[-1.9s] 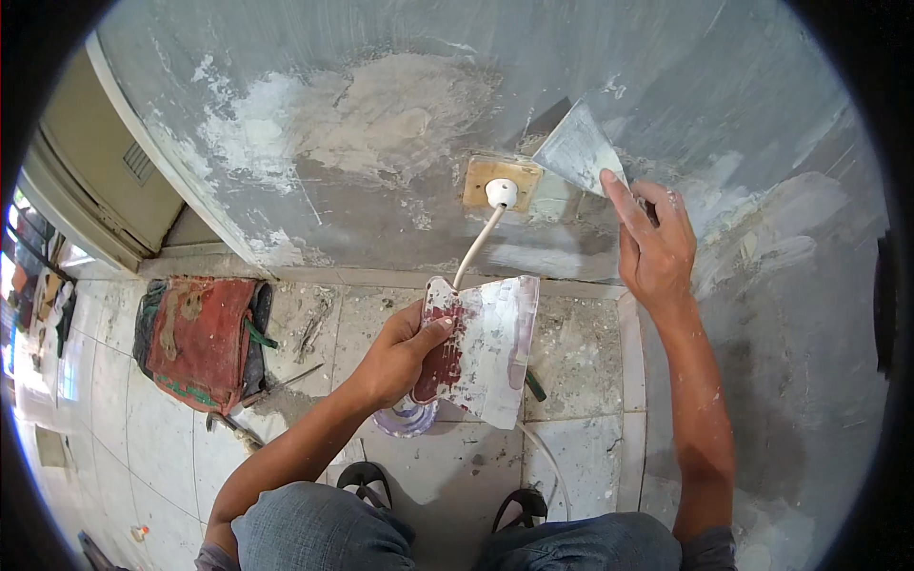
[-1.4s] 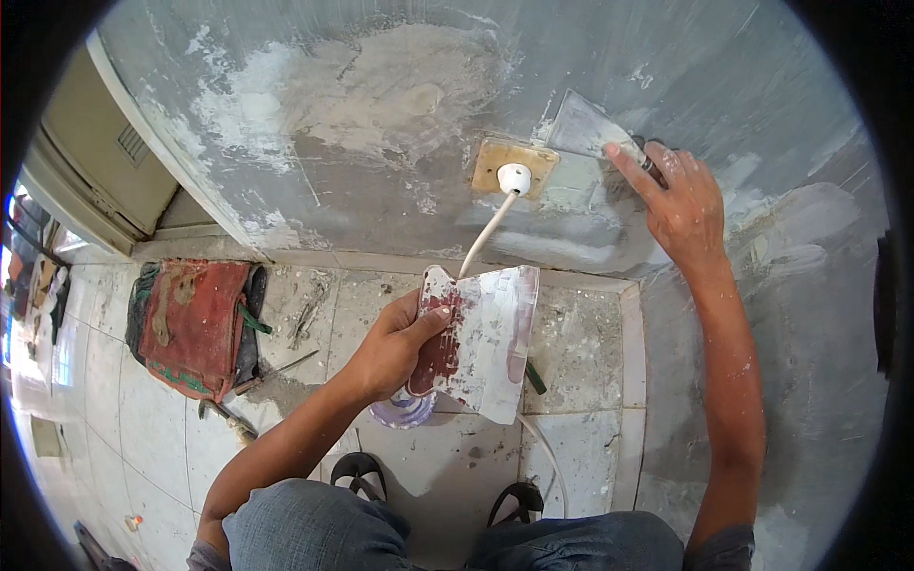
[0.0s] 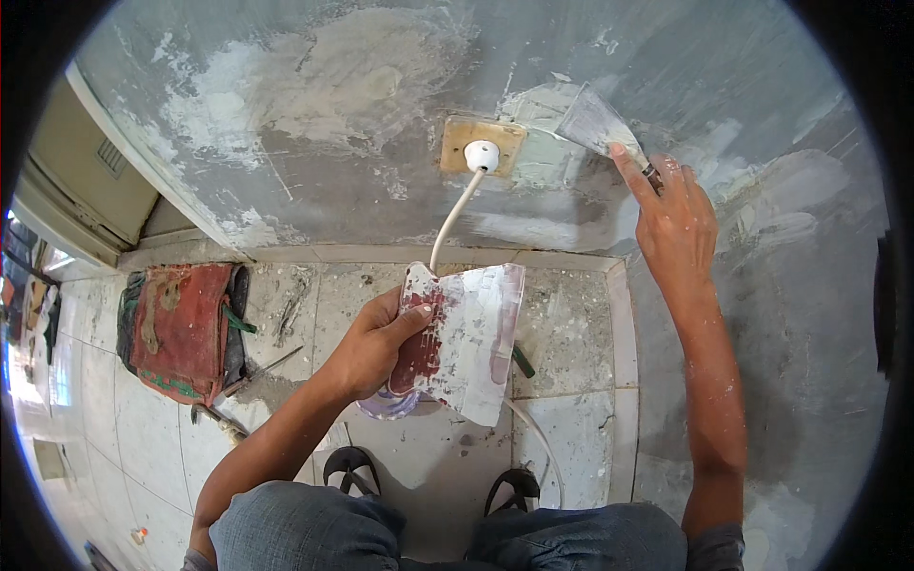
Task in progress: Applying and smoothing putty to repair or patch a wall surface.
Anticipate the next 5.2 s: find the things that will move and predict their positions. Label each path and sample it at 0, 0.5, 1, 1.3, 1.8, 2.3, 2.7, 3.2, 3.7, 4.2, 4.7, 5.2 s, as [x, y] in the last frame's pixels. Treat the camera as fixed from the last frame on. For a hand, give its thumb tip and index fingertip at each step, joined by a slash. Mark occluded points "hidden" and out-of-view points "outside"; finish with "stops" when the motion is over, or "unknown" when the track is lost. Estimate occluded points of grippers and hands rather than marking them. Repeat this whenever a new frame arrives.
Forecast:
narrow metal putty knife with dark handle: [607, 136] [632, 182] [597, 172] [560, 225] [543, 244] [553, 306] [511, 327] [579, 281] [569, 163] [561, 154] [574, 156] [615, 164]
wide putty-stained scraper with red grip: [460, 338] [462, 343] [460, 344] [454, 343] [450, 340] [458, 334] [449, 328] [444, 327] [443, 337] stops
left hand: [425, 309]/[442, 307] [431, 313]/[445, 313] [428, 319]/[442, 318] [423, 317]/[437, 316] [417, 311]/[432, 309] [422, 300]/[439, 298] [415, 290]/[431, 296] [407, 292]/[419, 297] [409, 303]/[425, 302] [411, 304]/[425, 308] stops
right hand: [656, 196]/[617, 146] [640, 233]/[629, 198] [580, 225]/[594, 187] [554, 271]/[568, 234] [539, 285]/[547, 253] [557, 343]/[541, 318] [550, 350]/[529, 326] [605, 312]/[597, 281] [622, 200]/[599, 164] [616, 190]/[587, 152] [625, 191]/[601, 154] [654, 200]/[640, 166]

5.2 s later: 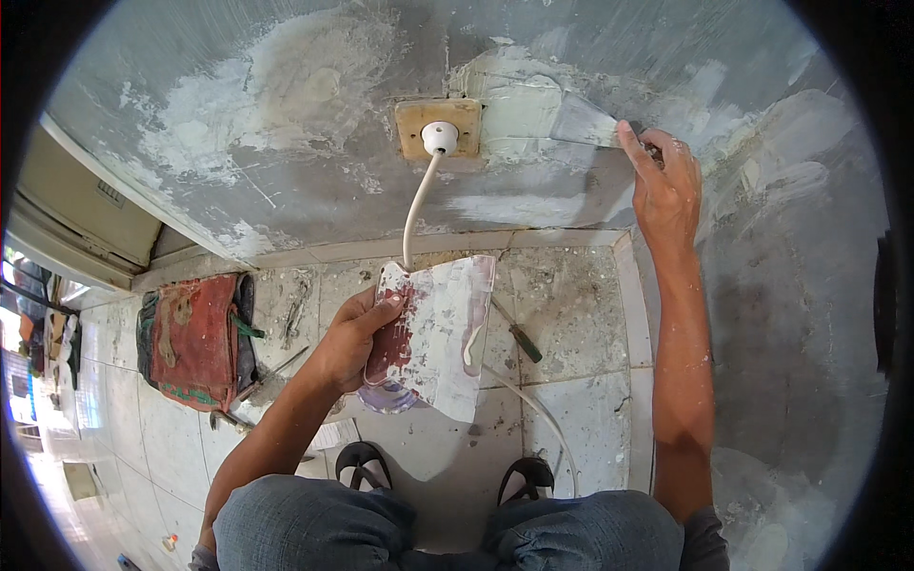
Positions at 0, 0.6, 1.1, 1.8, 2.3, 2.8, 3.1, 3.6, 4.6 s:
narrow metal putty knife with dark handle: [596, 127] [593, 170] [578, 196] [511, 312] [556, 306] [506, 362] [499, 348] [515, 327] [627, 289]
wide putty-stained scraper with red grip: [433, 333] [435, 331] [440, 335] [437, 312] [419, 293] [421, 277] [423, 275] [463, 297] [457, 340]
left hand: [397, 296]/[414, 300] [398, 299]/[414, 302] [401, 302]/[419, 303] [393, 281]/[414, 283] [376, 269]/[394, 266] [382, 284]/[390, 273] [389, 289]/[392, 273] [429, 334]/[430, 305] [428, 331]/[428, 322]
right hand: [645, 161]/[621, 126] [622, 217]/[622, 179] [578, 247]/[566, 221] [542, 338]/[523, 310] [575, 343]/[565, 313] [537, 401]/[530, 370] [527, 392]/[520, 358] [550, 372]/[541, 336] [629, 336]/[642, 301]

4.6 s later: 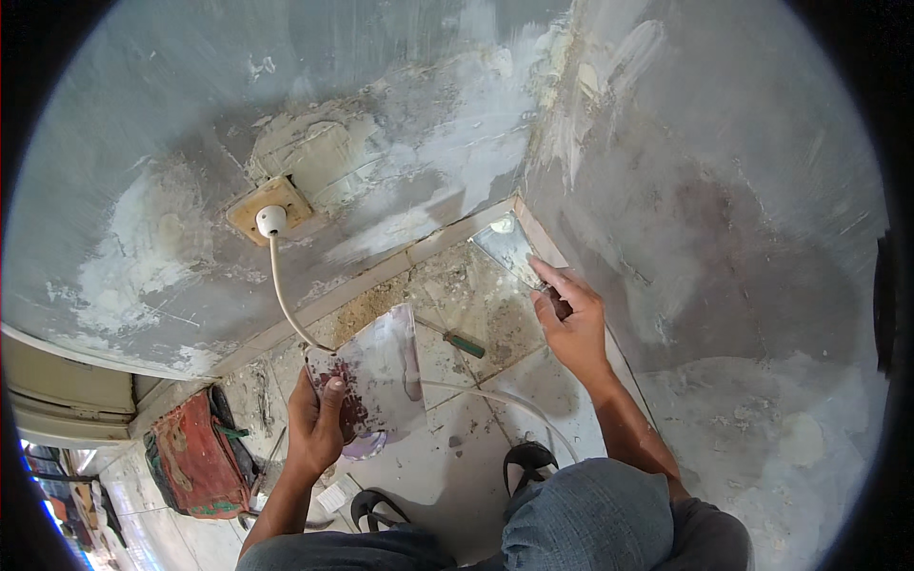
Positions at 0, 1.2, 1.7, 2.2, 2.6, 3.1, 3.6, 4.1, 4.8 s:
narrow metal putty knife with dark handle: [514, 257] [543, 257] [538, 264] [539, 260] [532, 264] [533, 261] [528, 266] [512, 277] [499, 293]
wide putty-stained scraper with red grip: [371, 377] [395, 395] [398, 397] [404, 394] [394, 386] [305, 369] [296, 429] stops
left hand: [341, 381]/[343, 372] [351, 382]/[362, 379] [362, 381]/[374, 384] [371, 378]/[382, 386] [366, 375]/[376, 378] [273, 355]/[283, 357] [274, 417]/[277, 422] stops
right hand: [540, 299]/[534, 261] [548, 290]/[552, 271] [543, 294]/[548, 275] [543, 294]/[545, 274] [539, 295]/[543, 274] [539, 295]/[544, 274] [538, 296]/[542, 274] [525, 307]/[530, 285] [511, 324]/[515, 304]

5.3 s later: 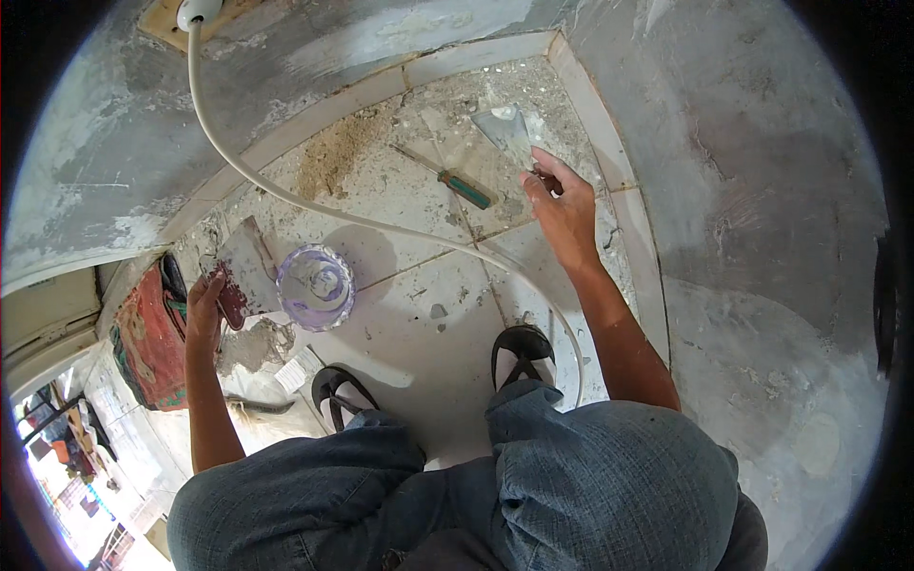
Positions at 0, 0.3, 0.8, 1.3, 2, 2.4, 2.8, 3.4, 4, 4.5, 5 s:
narrow metal putty knife with dark handle: [514, 141] [512, 141] [515, 144] [496, 145] [506, 147] [506, 151] [506, 148] [511, 142] [470, 95] [491, 99] outside
right hand: [526, 177]/[535, 153] [525, 178]/[533, 154] [526, 181]/[535, 156] [511, 181]/[519, 153] [517, 184]/[527, 159] [518, 188]/[527, 163] [521, 185]/[527, 160] [523, 178]/[531, 151] [487, 141]/[496, 105] [503, 146]/[513, 114] outside

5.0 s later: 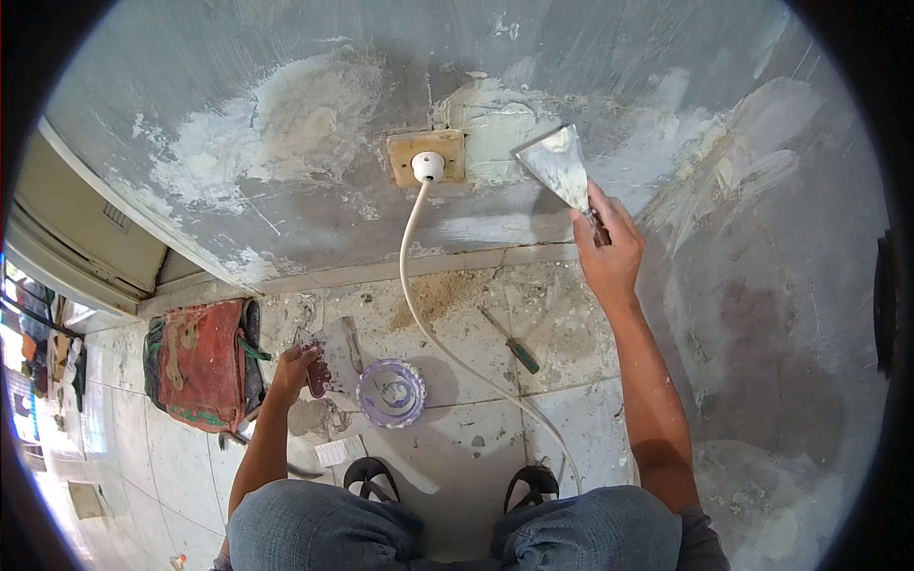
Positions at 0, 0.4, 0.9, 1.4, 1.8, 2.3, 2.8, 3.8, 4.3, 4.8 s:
narrow metal putty knife with dark handle: [563, 174] [552, 154] [522, 137] [495, 127] [522, 131] [508, 130] [513, 122] [495, 126] [469, 158] [520, 251]
wide putty-stained scraper with red grip: [333, 360] [330, 361] [328, 361] [333, 360] [331, 361] [330, 360] [331, 360] [332, 359] [330, 350] [324, 305]
left hand: [314, 349]/[318, 357] [311, 352]/[315, 360] [311, 352]/[316, 360] [313, 352]/[316, 359] [312, 352]/[316, 359] [311, 353]/[316, 357] [311, 352]/[316, 358] [311, 349]/[316, 355] [308, 344]/[314, 348] [294, 303]/[305, 296]
right hand: [578, 215]/[588, 181] [562, 193]/[574, 161] [542, 181]/[551, 146] [514, 171]/[524, 134] [535, 178]/[549, 142] [522, 175]/[535, 139] [531, 168]/[541, 130] [526, 166]/[527, 129] [496, 207]/[500, 166] [538, 294]/[538, 267]

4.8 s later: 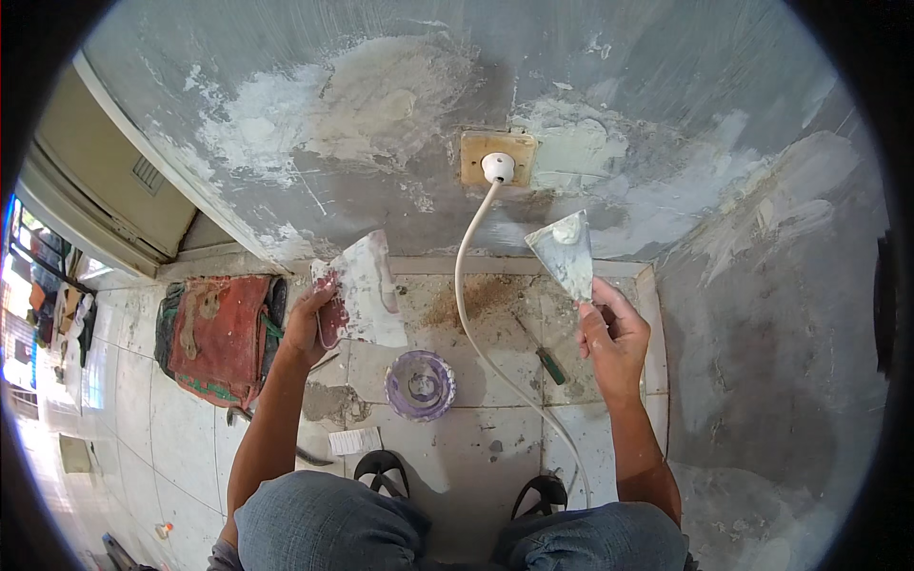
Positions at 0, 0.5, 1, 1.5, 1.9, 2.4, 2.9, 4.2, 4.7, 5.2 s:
narrow metal putty knife with dark handle: [570, 264] [566, 280] [533, 318] [609, 316] [542, 353] [547, 356] [594, 346] [590, 280] [576, 198] [583, 146]
wide putty-stained scraper with red grip: [358, 293] [443, 315] [476, 332] [466, 310] [469, 288] [511, 332] [509, 323] [389, 278] [414, 306] [396, 304]
left hand: [328, 287]/[340, 281] [404, 285]/[421, 281] [441, 299]/[459, 299] [426, 283]/[437, 279] [443, 291]/[439, 264] [479, 352]/[504, 318] [469, 353]/[520, 328] [343, 265]/[355, 252] [377, 282]/[391, 268] [356, 285]/[370, 267]
right hand: [582, 308]/[585, 282] [579, 328]/[581, 303] [564, 344]/[555, 327] [612, 355]/[611, 333] [567, 389]/[560, 357] [582, 385]/[570, 360] [622, 382]/[611, 350] [607, 322]/[593, 292] [578, 249]/[588, 219] [641, 179]/[613, 154]

